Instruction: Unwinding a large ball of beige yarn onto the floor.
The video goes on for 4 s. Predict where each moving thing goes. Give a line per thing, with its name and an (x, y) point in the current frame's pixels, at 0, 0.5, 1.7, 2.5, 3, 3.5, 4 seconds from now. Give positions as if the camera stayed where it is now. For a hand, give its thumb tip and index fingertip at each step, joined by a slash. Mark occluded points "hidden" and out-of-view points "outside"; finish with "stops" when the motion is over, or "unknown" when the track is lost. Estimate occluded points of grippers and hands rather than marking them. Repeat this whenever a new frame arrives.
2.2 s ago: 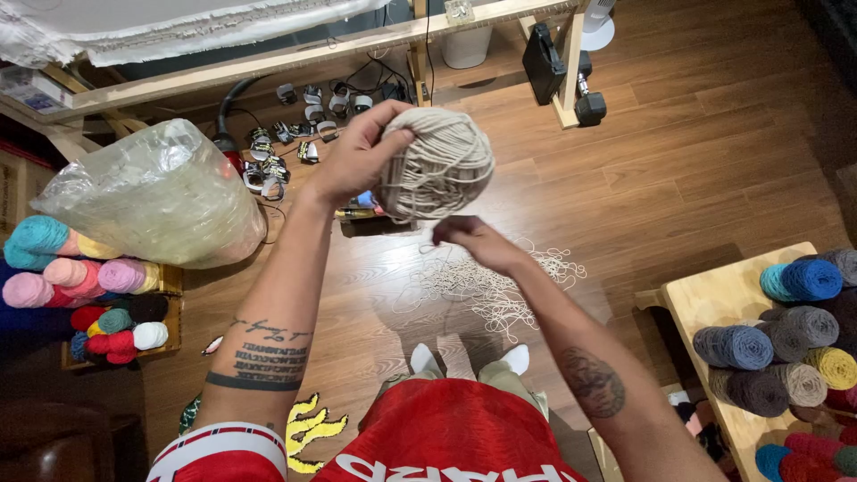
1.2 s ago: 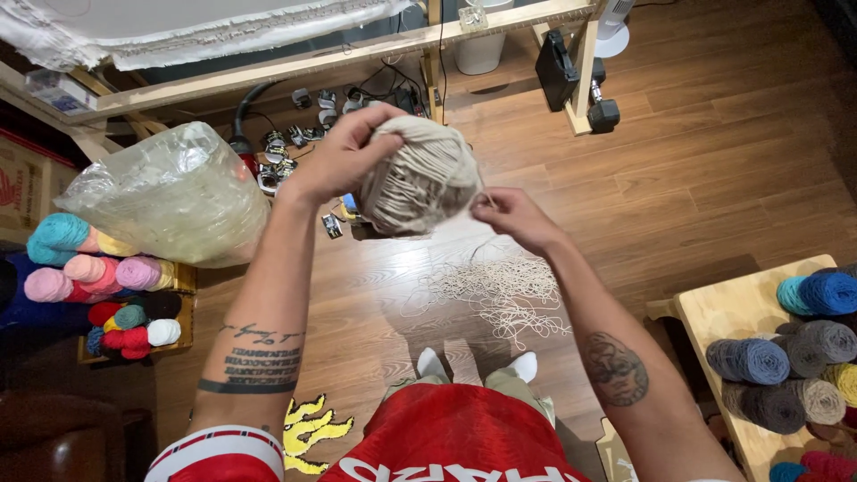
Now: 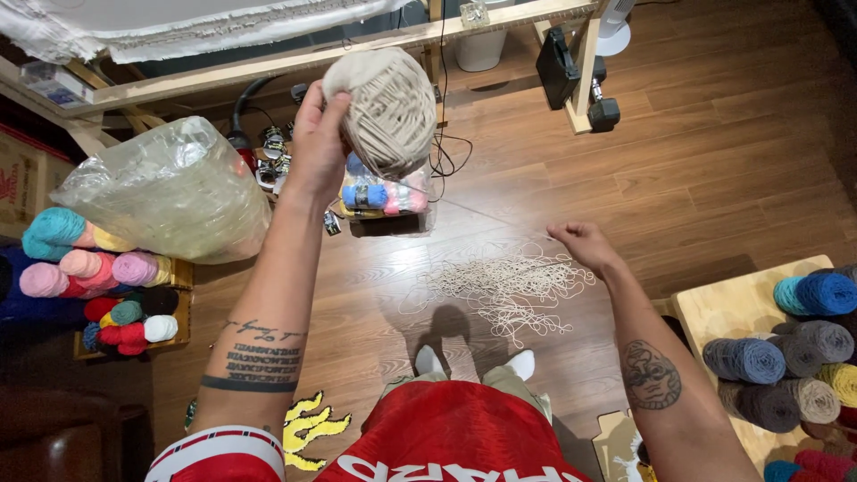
large beige yarn ball: (383, 111) (426, 173) (395, 139) (473, 172) (471, 185) (448, 200) (369, 136)
left hand: (347, 100)/(353, 81) (398, 137)/(427, 143) (365, 133)/(374, 109) (437, 187)/(422, 143) (442, 188)/(430, 178) (430, 188)/(444, 172) (354, 141)/(345, 116)
right hand: (545, 226)/(547, 236) (476, 229)/(510, 146) (553, 245)/(555, 241) (479, 214)/(488, 178) (478, 212)/(482, 184) (487, 211)/(486, 151) (538, 227)/(536, 233)

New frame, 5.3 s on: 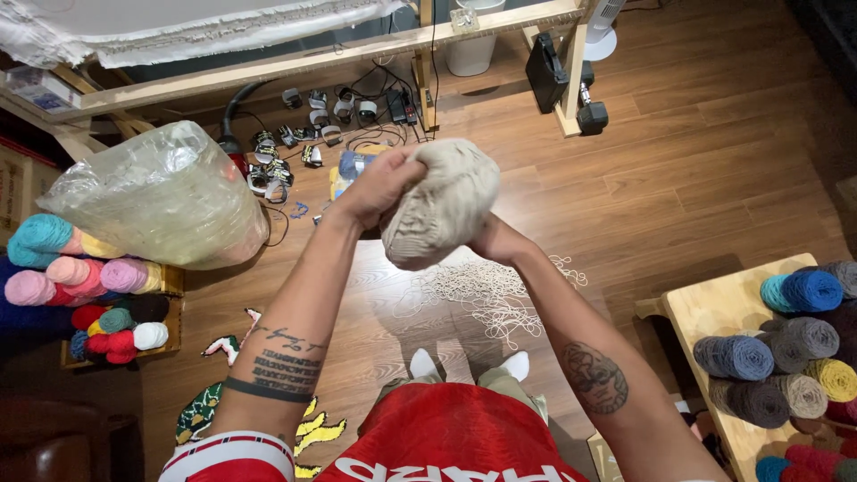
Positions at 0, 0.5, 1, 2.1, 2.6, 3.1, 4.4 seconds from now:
large beige yarn ball: (439, 202) (382, 148) (394, 197) (364, 156) (422, 198) (330, 149) (403, 233)
left hand: (430, 178)/(443, 167) (360, 146)/(361, 122) (393, 161)/(396, 155) (344, 118)/(346, 110) (429, 172)/(426, 155) (316, 126)/(310, 114) (409, 217)/(416, 197)
right hand: (456, 218)/(457, 214) (580, 221)/(574, 230) (559, 219)/(558, 214) (637, 223)/(627, 219) (456, 221)/(455, 217) (605, 224)/(604, 231) (431, 235)/(420, 218)

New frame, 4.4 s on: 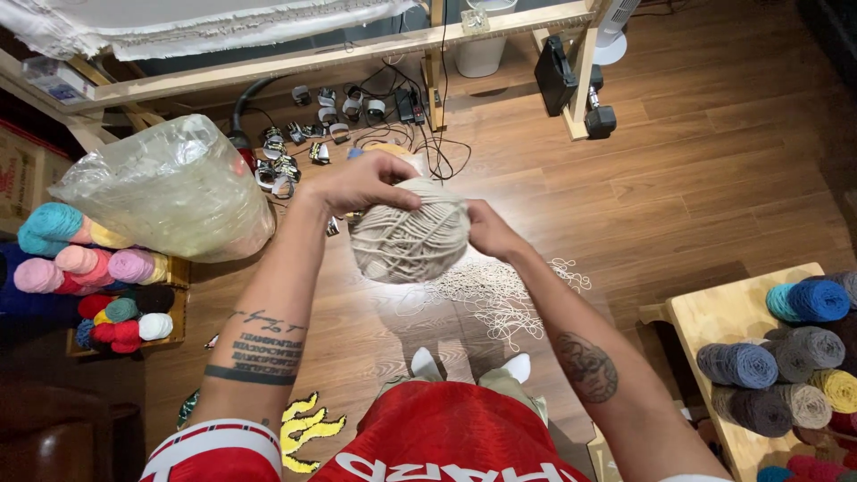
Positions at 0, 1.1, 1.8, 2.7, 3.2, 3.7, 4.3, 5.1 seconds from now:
large beige yarn ball: (411, 230) (391, 193) (434, 153) (384, 132) (409, 136) (385, 151) (428, 151) (373, 184)
left hand: (418, 215)/(425, 196) (399, 185)/(400, 167) (440, 132)/(430, 115) (352, 91)/(357, 88) (384, 92)/(391, 91) (385, 113)/(382, 104) (425, 114)/(423, 104) (369, 155)/(379, 147)
right hand: (439, 234)/(428, 217) (437, 235)/(431, 236) (421, 248)/(449, 189) (580, 209)/(566, 220) (468, 217)/(497, 166) (538, 190)/(529, 200) (416, 239)/(424, 193) (511, 202)/(503, 208)

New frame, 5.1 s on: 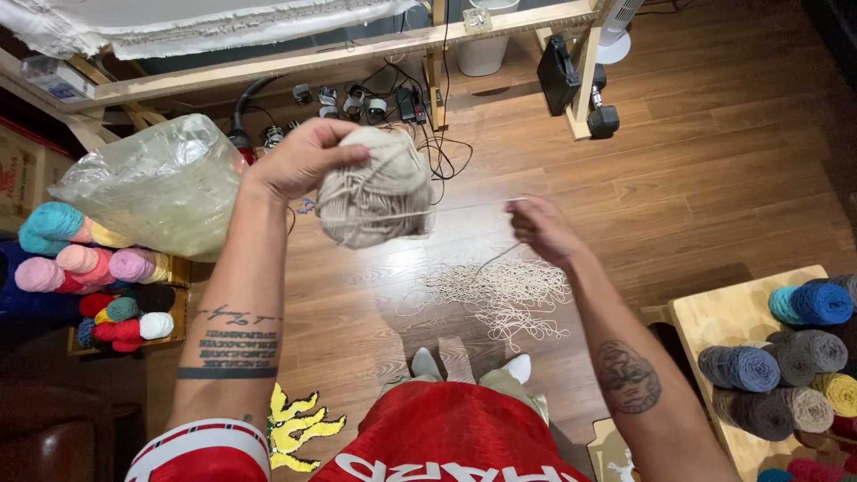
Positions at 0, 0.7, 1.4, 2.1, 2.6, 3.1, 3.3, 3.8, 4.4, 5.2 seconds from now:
large beige yarn ball: (375, 186) (423, 195) (424, 185) (373, 174) (435, 154) (376, 155) (367, 128) (445, 156) (410, 194) (403, 157)
left hand: (370, 157)/(381, 149) (431, 171)/(439, 160) (429, 154)/(439, 149) (384, 147)/(387, 138) (418, 112)/(428, 108) (374, 127)/(375, 123) (342, 92)/(354, 93) (439, 118)/(439, 114) (400, 205)/(416, 155) (391, 148)/(383, 100)
right hand: (514, 204)/(506, 210) (449, 240)/(447, 191) (427, 242)/(445, 160) (552, 183)/(549, 196) (448, 209)/(468, 162) (514, 192)/(507, 206) (525, 245)/(534, 262) (415, 231)/(415, 206) (495, 207)/(496, 216) (468, 222)/(463, 221)

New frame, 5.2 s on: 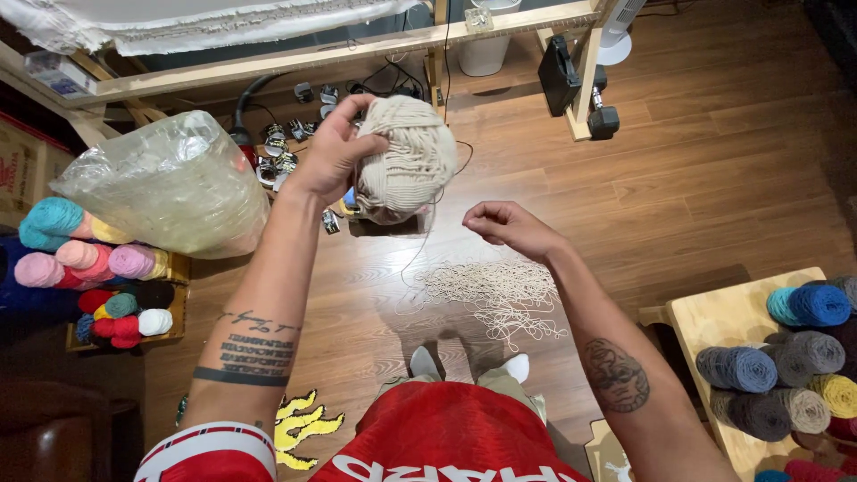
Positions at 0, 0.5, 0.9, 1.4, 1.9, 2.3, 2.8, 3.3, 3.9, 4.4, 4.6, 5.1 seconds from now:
large beige yarn ball: (403, 158) (408, 209) (402, 175) (412, 175) (375, 238) (376, 244) (387, 263) (377, 321) (322, 293) (233, 251) (236, 259) (313, 300)
left hand: (391, 149)/(383, 101) (397, 199)/(429, 145) (399, 181)/(397, 138) (393, 155)/(394, 135) (371, 217)/(378, 184) (362, 235)/(362, 204) (346, 279)/(331, 240) (366, 343)/(360, 303) (306, 320)/(312, 290) (239, 285)/(237, 275) (225, 280)/(229, 273) (301, 293)/(316, 285)
right hand: (467, 223)/(462, 222) (459, 194)/(450, 186) (483, 230)/(478, 238) (467, 252)/(478, 192) (407, 194)/(391, 196) (418, 197)/(381, 199) (406, 276)/(401, 214) (373, 353)/(376, 283) (456, 327)/(445, 333) (613, 325)/(606, 330) (638, 341)/(624, 341) (668, 409)/(658, 405)

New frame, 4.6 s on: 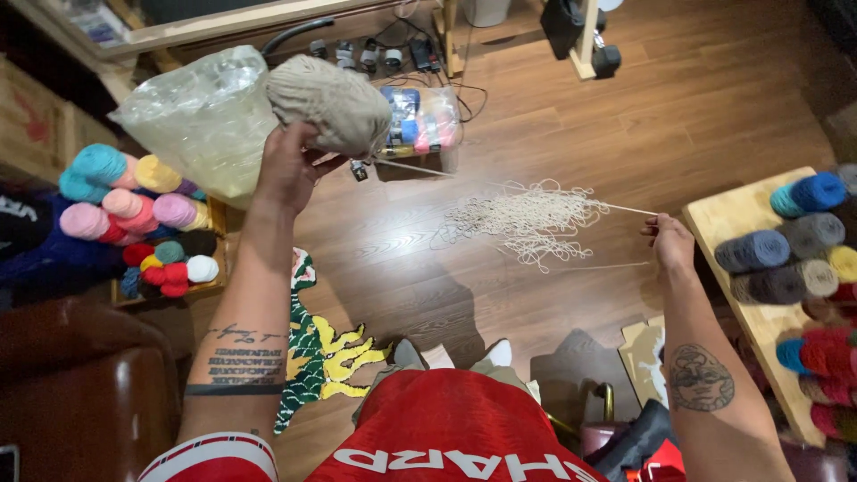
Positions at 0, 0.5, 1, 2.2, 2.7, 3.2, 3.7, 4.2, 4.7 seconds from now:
large beige yarn ball: (329, 107) (391, 157) (501, 219) (505, 242) (447, 182) (492, 203) (488, 226) (432, 175) (530, 234)
left hand: (322, 126)/(321, 124) (384, 145)/(390, 148) (478, 193)/(498, 189) (486, 218)/(497, 215) (414, 181)/(418, 168) (475, 182)/(478, 173) (479, 204)/(483, 197) (418, 154)/(425, 153) (519, 204)/(531, 212)
right hand: (659, 216)/(646, 220) (694, 265)/(684, 266) (496, 231)/(510, 201) (523, 283)/(521, 267) (642, 296)/(637, 303) (527, 279)/(564, 226) (556, 233)/(571, 190) (613, 261)/(609, 283) (535, 256)/(560, 194)

